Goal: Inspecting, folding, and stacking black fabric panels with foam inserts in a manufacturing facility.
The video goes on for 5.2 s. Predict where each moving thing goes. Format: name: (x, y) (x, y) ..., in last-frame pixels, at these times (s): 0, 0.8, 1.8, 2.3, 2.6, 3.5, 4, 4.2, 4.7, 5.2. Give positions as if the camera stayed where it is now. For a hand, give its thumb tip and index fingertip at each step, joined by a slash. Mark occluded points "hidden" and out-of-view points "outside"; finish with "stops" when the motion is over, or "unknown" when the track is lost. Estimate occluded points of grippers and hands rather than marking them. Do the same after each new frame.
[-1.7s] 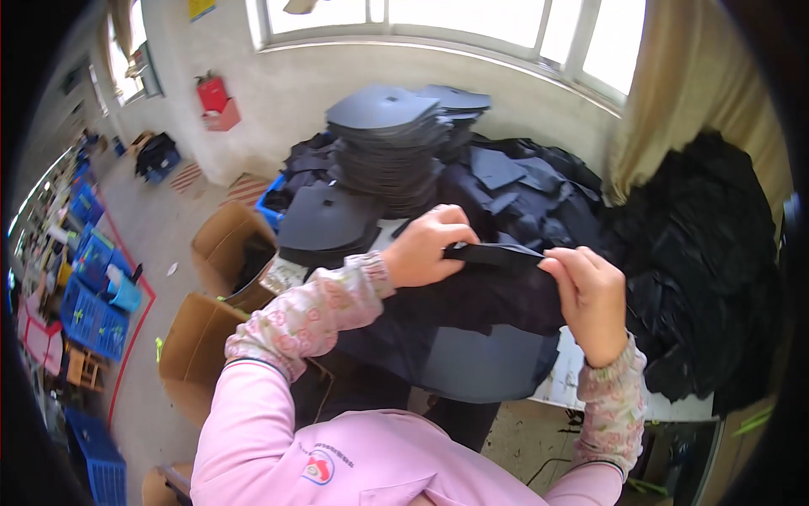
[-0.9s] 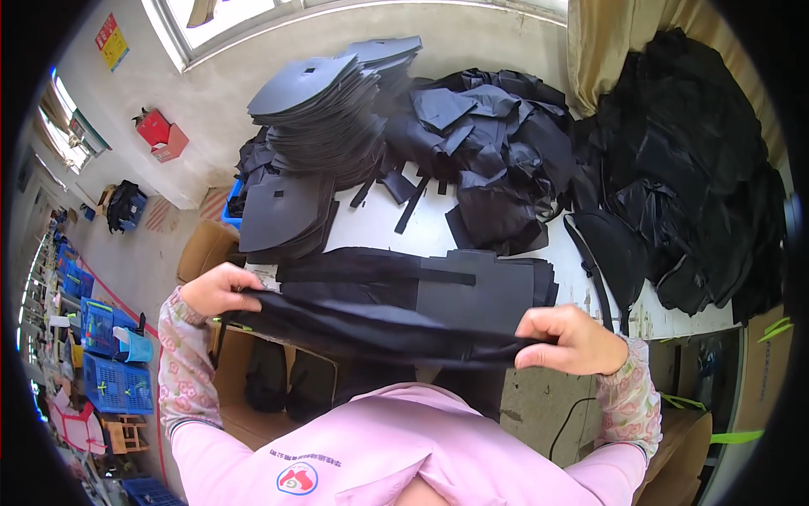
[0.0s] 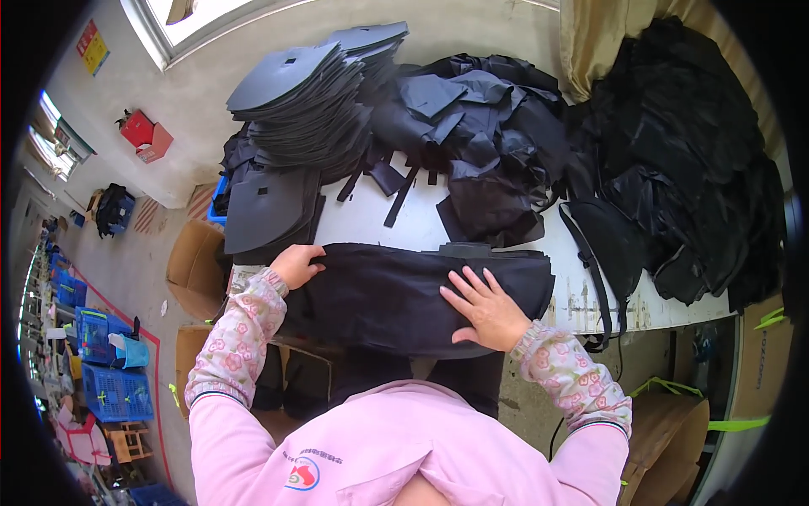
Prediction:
gray foam insert: (268, 209) (268, 209) (326, 205) (361, 239) (410, 280) (455, 305) (464, 306) (456, 305) stops
short black webbing strap: hidden hidden (376, 223) (406, 235) (397, 236) (462, 270) (462, 270) (466, 271) (458, 272) (443, 276)
left hand: (323, 269)/(323, 256) (362, 247)/(377, 218) (285, 261)/(289, 238) (300, 275)/(314, 258) (341, 335)/(364, 278) (217, 247)/(213, 254) (432, 296)/(437, 273) (443, 283)/(445, 272) (443, 274)/(429, 274) (456, 268)/(459, 244)
right hand: (457, 339)/(447, 291) (362, 253)/(350, 229) (387, 225)/(383, 222) (413, 243)/(411, 232) (415, 249)/(408, 237) (481, 274)/(466, 247) (482, 273)/(472, 243) (479, 271)/(470, 243) (489, 274)/(482, 250) (491, 276)/(483, 247)

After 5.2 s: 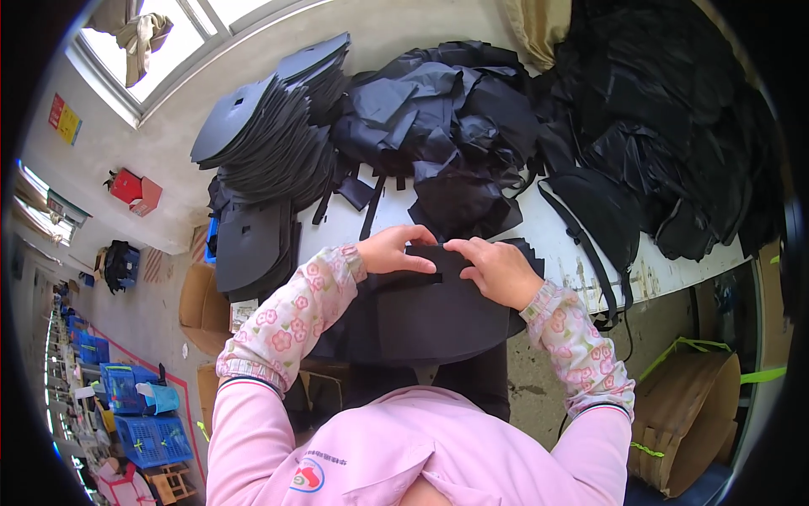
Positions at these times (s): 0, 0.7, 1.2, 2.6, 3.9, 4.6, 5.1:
gray foam insert: (441, 310) (444, 313) (451, 310) (473, 294) (486, 307) (308, 347) (329, 423)
short black webbing strap: (411, 281) (411, 281) (411, 281) (411, 281) (446, 292) (340, 397) (304, 429)
stack of black fabric panels with foam inserts: (398, 316) (398, 316) (398, 316) (400, 298) (427, 315) (301, 374) (329, 429)
left hand: (432, 272)/(433, 246) (432, 287)/(454, 258) (440, 283)/(451, 252) (439, 368)/(435, 307) (361, 321)/(354, 298) (264, 414)/(259, 399) (340, 459)/(337, 455)
right hand: (469, 274)/(454, 247) (469, 275)/(452, 255) (474, 272)/(460, 247) (557, 257)/(531, 262) (532, 310)/(537, 275) (318, 347)/(306, 306) (326, 411)/(303, 382)

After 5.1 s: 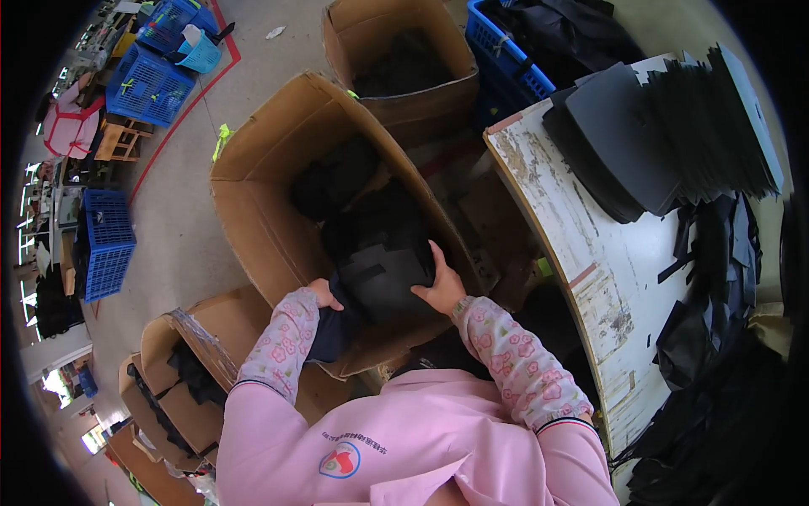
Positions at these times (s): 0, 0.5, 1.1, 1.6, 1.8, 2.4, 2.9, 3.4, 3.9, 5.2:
stack of black fabric panels with foam inserts: (373, 281) (377, 256) (377, 256) (377, 256) (377, 256) (377, 256) (377, 256) (377, 256) (377, 256) hidden
left hand: (341, 309)/(337, 295) (382, 312)/(364, 288) (403, 253)/(403, 251) (443, 249)/(445, 254) (457, 272)/(454, 274) (445, 405)/(437, 409) (448, 474)/(444, 472) (427, 493)/(424, 493) (397, 481)/(398, 483) (353, 499)/(359, 497)
right hand: (417, 288)/(433, 236) (433, 300)/(438, 268) (550, 338)/(558, 319) (606, 410)/(609, 401) (623, 427)/(626, 417) (660, 421)/(676, 418) (665, 408)/(671, 402) (667, 382)/(673, 377) (677, 423)/(686, 414) (282, 221)/(282, 205)

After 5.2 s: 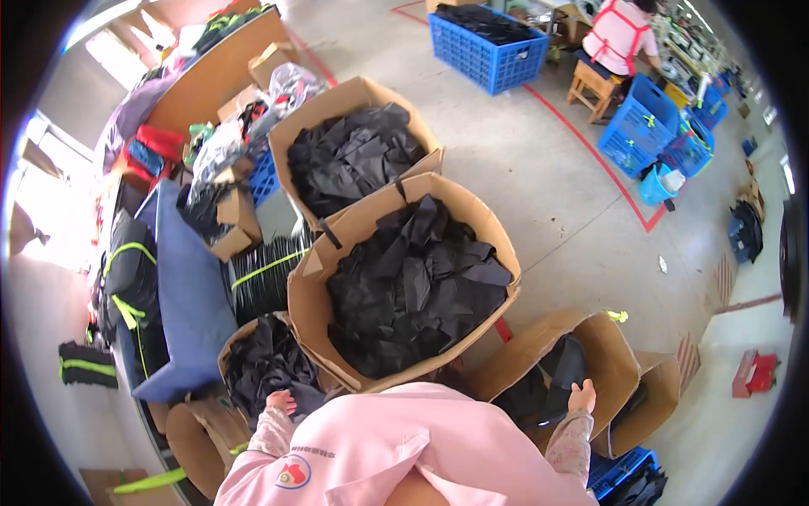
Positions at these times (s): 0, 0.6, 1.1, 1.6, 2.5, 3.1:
black waist bag with strap: hidden (612, 317) (652, 281) (683, 279) (720, 275) (740, 236)
left hand: (290, 387)/(291, 389) (441, 281)/(440, 283) (509, 269)/(503, 270) (542, 181)/(538, 186) (655, 177)/(656, 176) (722, 163)/(721, 164)
right hand: (572, 388)/(582, 391) (624, 339)/(633, 340) (659, 316)/(666, 316) (686, 272)/(691, 276) (712, 312)/(712, 324) (734, 250)/(734, 259)

